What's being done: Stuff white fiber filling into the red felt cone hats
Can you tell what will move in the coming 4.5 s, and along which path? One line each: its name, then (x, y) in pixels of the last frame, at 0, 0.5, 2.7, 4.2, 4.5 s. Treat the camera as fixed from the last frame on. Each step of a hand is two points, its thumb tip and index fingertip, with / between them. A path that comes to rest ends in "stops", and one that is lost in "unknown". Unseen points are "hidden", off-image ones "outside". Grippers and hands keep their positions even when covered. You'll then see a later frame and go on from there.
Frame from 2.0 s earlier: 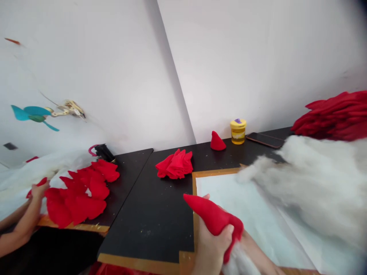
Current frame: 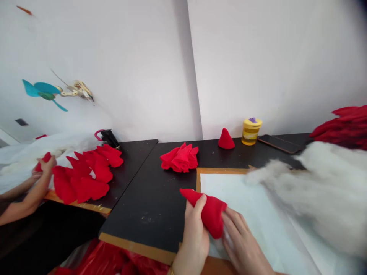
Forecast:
red felt cone hat: (208, 209) (203, 200) (224, 219) (208, 230) (211, 233)
wad of white fiber filling: (225, 233) (224, 222) hidden hidden hidden
right hand: (225, 229)/(213, 214) (229, 216)/(222, 199) (225, 241)/(218, 235) (214, 240)/(203, 239) (218, 238)/(206, 242)

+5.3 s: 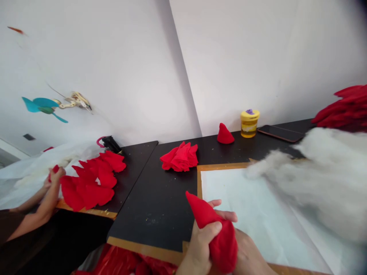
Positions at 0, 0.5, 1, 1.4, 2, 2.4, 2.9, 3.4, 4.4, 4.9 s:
red felt cone hat: (214, 229) (212, 222) (212, 227) (210, 227) (204, 217) (194, 210) (211, 215) (212, 221) (196, 206) (197, 206)
wad of white fiber filling: hidden hidden hidden (220, 268) (216, 255) (217, 232) hidden hidden (213, 223) (215, 226)
left hand: (219, 225)/(217, 204) (200, 203)/(196, 191) (192, 203)/(201, 195) (192, 204)/(200, 198) (201, 209)/(203, 201) (182, 200)/(196, 193) (216, 214)/(209, 204) unknown

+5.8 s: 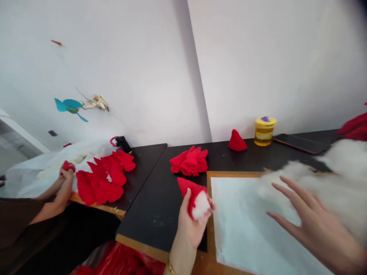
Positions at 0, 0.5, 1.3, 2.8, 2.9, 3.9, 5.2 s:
red felt cone hat: (193, 196) (230, 214) (223, 211) (220, 227) (220, 227) (220, 223) (215, 229)
wad of white fiber filling: (201, 206) (237, 232) (230, 225) (222, 250) (221, 248) (221, 249) (223, 253)
right hand: (273, 209)/(271, 189) (247, 219)/(235, 215) (250, 223)/(242, 212) (244, 251)/(234, 246) (244, 251)/(235, 245) (243, 250)/(233, 247) (215, 216)/(205, 202)

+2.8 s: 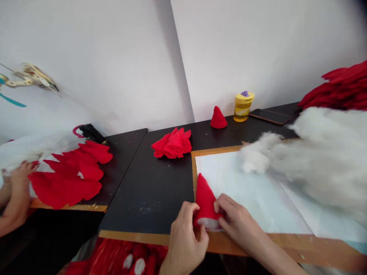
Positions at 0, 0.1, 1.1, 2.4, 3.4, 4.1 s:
wad of white fiber filling: (209, 223) (208, 222) (208, 222) (209, 225) (200, 223) (201, 222)
left hand: (195, 226)/(201, 211) (198, 226)/(201, 212) (190, 223)/(199, 206) (205, 235)/(207, 209) (178, 225)/(182, 216) (188, 223)/(192, 216)
right hand: (227, 218)/(219, 217) (227, 219)/(220, 216) (226, 218)/(218, 218) (201, 194)/(190, 183) (225, 215)/(224, 219) (218, 213)/(212, 209)

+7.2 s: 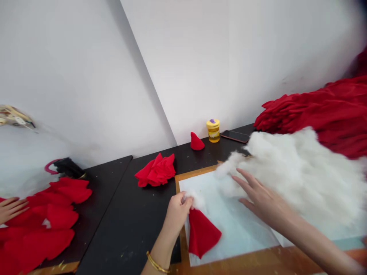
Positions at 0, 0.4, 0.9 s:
small tuft of white fiber: (197, 199) (209, 214) (244, 243)
left hand: (191, 198)/(191, 205) (210, 213)/(206, 223) (198, 243)/(204, 235)
right hand: (241, 195)/(230, 181) (217, 214)/(209, 219) (245, 233)/(243, 235)

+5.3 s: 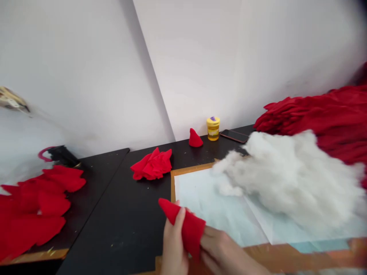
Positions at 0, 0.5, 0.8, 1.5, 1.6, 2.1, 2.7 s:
red felt cone hat: (186, 225) (168, 214) stops
clump of white fiber: (225, 164) (225, 164) (221, 168) (212, 176) (216, 173) (189, 174) (191, 189)
large pile of white fiber: (295, 176) (295, 176) (295, 176) (288, 175) (288, 173) (301, 176) (291, 177)
left hand: (184, 206)/(181, 203) (155, 208)/(152, 201) (160, 206)/(156, 195) (233, 204)/(224, 177) (233, 197)/(229, 184) (194, 188)/(198, 184) (184, 194)/(186, 184)
right hand: (207, 242)/(194, 244) (226, 178)/(219, 155) unknown

